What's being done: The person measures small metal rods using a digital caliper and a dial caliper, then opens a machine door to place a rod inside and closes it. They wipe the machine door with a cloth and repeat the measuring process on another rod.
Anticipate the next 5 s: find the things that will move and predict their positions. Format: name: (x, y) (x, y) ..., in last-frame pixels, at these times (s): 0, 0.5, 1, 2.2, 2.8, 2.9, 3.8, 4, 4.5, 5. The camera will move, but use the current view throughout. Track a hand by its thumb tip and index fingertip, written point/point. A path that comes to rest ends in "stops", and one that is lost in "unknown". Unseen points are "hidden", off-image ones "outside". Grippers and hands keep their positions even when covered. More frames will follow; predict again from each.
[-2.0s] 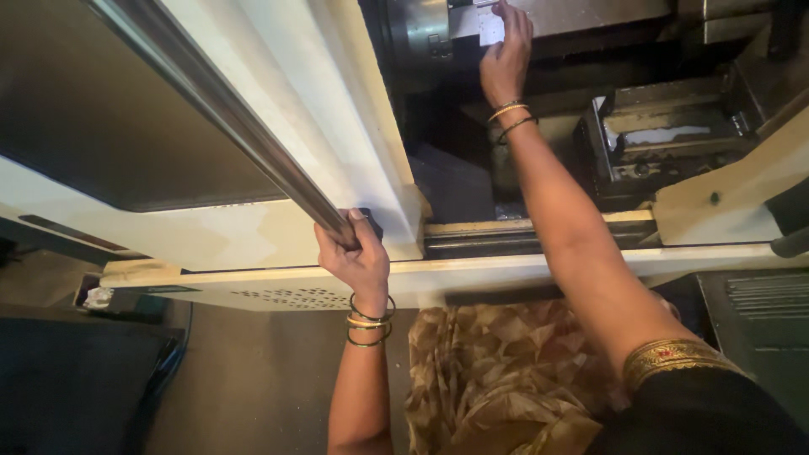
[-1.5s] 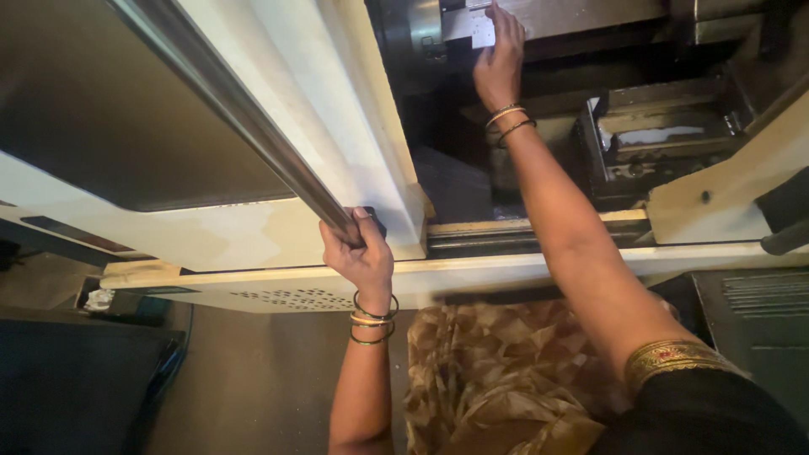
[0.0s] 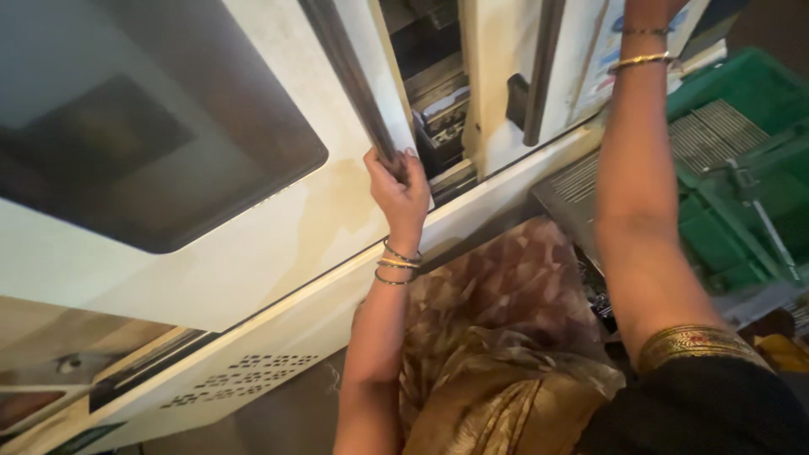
white sliding machine door with window: (215, 158) (275, 120) (290, 130) (280, 160) stops
white striped cloth: (698, 59) (698, 59) hidden (543, 257) (506, 240) (504, 243) (473, 250) (452, 256) (443, 266) (468, 265)
left hand: (409, 151)/(389, 146) (489, 119)/(465, 102) (482, 139)/(440, 105) (542, 262)/(515, 222) (509, 242)/(486, 211) (498, 239)/(472, 210) (470, 250)/(458, 225) (475, 252)/(476, 236) (425, 242)/(430, 233) (484, 255)/(485, 237)

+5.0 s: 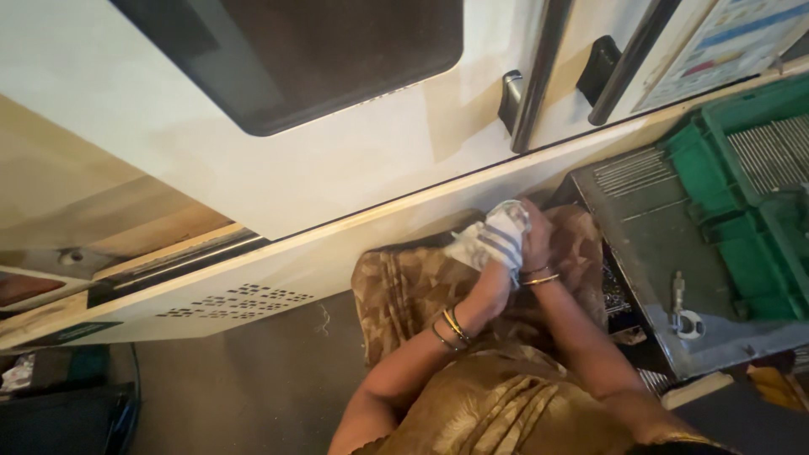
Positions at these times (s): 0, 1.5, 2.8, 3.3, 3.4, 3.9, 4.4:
white striped cloth: (493, 240) (561, 193) (772, 59) (723, 82) stops
left hand: (508, 235)/(512, 217) (501, 229)/(517, 223) (517, 228)/(531, 234) (497, 167)/(475, 128) (499, 146)/(469, 102) (520, 78)/(507, 52) (505, 61)/(498, 49)
right hand: (512, 218)/(505, 207) (571, 209)/(598, 177) (694, 97)/(722, 75) (553, 99)/(582, 68) (510, 93)/(530, 65) (550, 75)/(518, 50) (546, 66)/(509, 51)

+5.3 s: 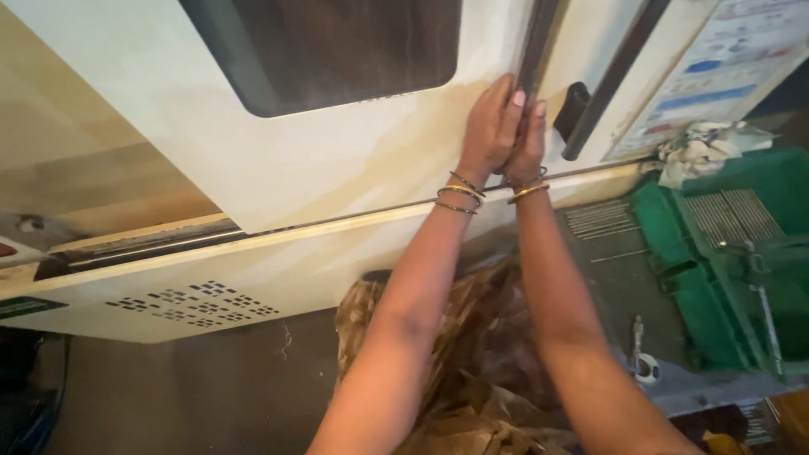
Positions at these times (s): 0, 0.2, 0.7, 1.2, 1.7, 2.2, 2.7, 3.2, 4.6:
left hand: (518, 98)/(514, 82) (520, 97)/(515, 79) (531, 96)/(524, 98) (531, 96)/(521, 99) (529, 94)/(522, 92) (527, 96)/(519, 93) stops
right hand: (545, 107)/(510, 91) (547, 106)/(514, 88) (552, 110)/(520, 86) (549, 107)/(515, 97) (548, 105)/(516, 98) (544, 106)/(512, 102) (541, 107)/(510, 101) (533, 108)/(507, 100) (526, 104)/(506, 93)

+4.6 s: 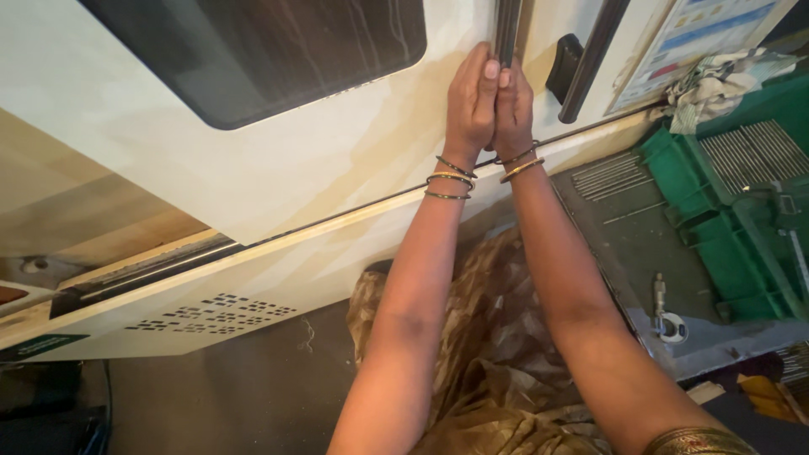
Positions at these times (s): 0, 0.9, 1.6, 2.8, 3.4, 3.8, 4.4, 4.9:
left hand: (493, 66)/(496, 65) (483, 62)/(498, 68) (483, 63)/(495, 70) (477, 63)/(491, 70) stops
right hand: (509, 75)/(487, 65) (499, 76)/(491, 62) (501, 78)/(485, 64) (495, 74)/(481, 64) stops

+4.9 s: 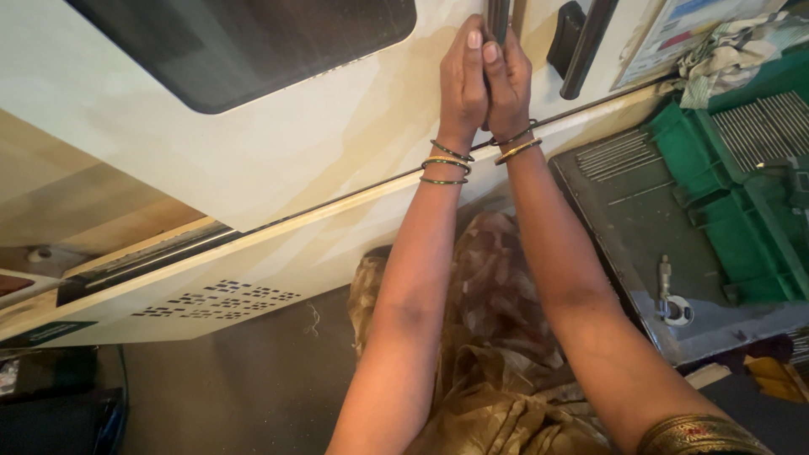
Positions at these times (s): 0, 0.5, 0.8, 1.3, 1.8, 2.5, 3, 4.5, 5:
left hand: (474, 35)/(488, 44) (484, 40)/(491, 41) (478, 40)/(489, 22) (484, 39)/(496, 19) (492, 35)/(497, 30) (490, 34)/(499, 15) (480, 37)/(496, 16) (487, 34)/(498, 18) (487, 35)/(497, 17)
right hand: (494, 47)/(477, 34) (505, 46)/(480, 36) (516, 47)/(483, 29) (521, 45)/(484, 30) (519, 43)/(484, 30) (518, 43)/(487, 17) stops

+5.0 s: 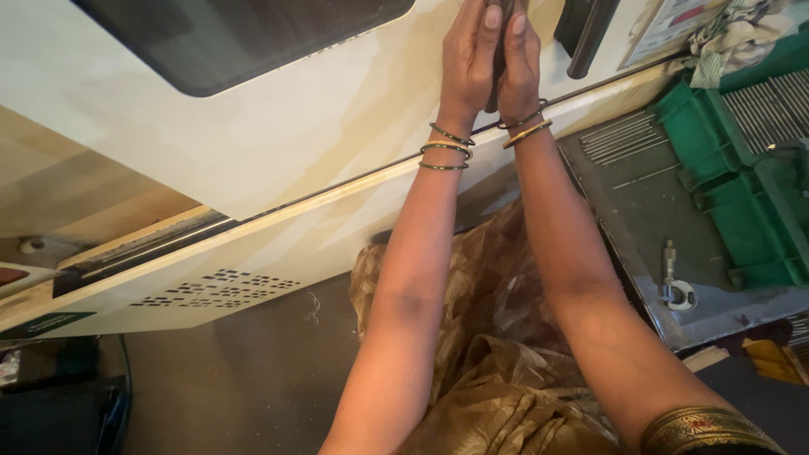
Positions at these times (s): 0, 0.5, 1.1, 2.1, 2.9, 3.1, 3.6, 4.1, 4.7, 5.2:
left hand: (491, 14)/outside (490, 13)/outside (526, 9)/(507, 19) (533, 24)/(528, 16) (540, 26)/(531, 15) (539, 30)/(529, 17) (545, 26)/(535, 13) (545, 25)/(535, 12) (542, 25)/(532, 9) (539, 29)/(529, 14)
right hand: (523, 19)/outside (527, 20)/outside (540, 35)/outside outside outside outside outside outside outside outside

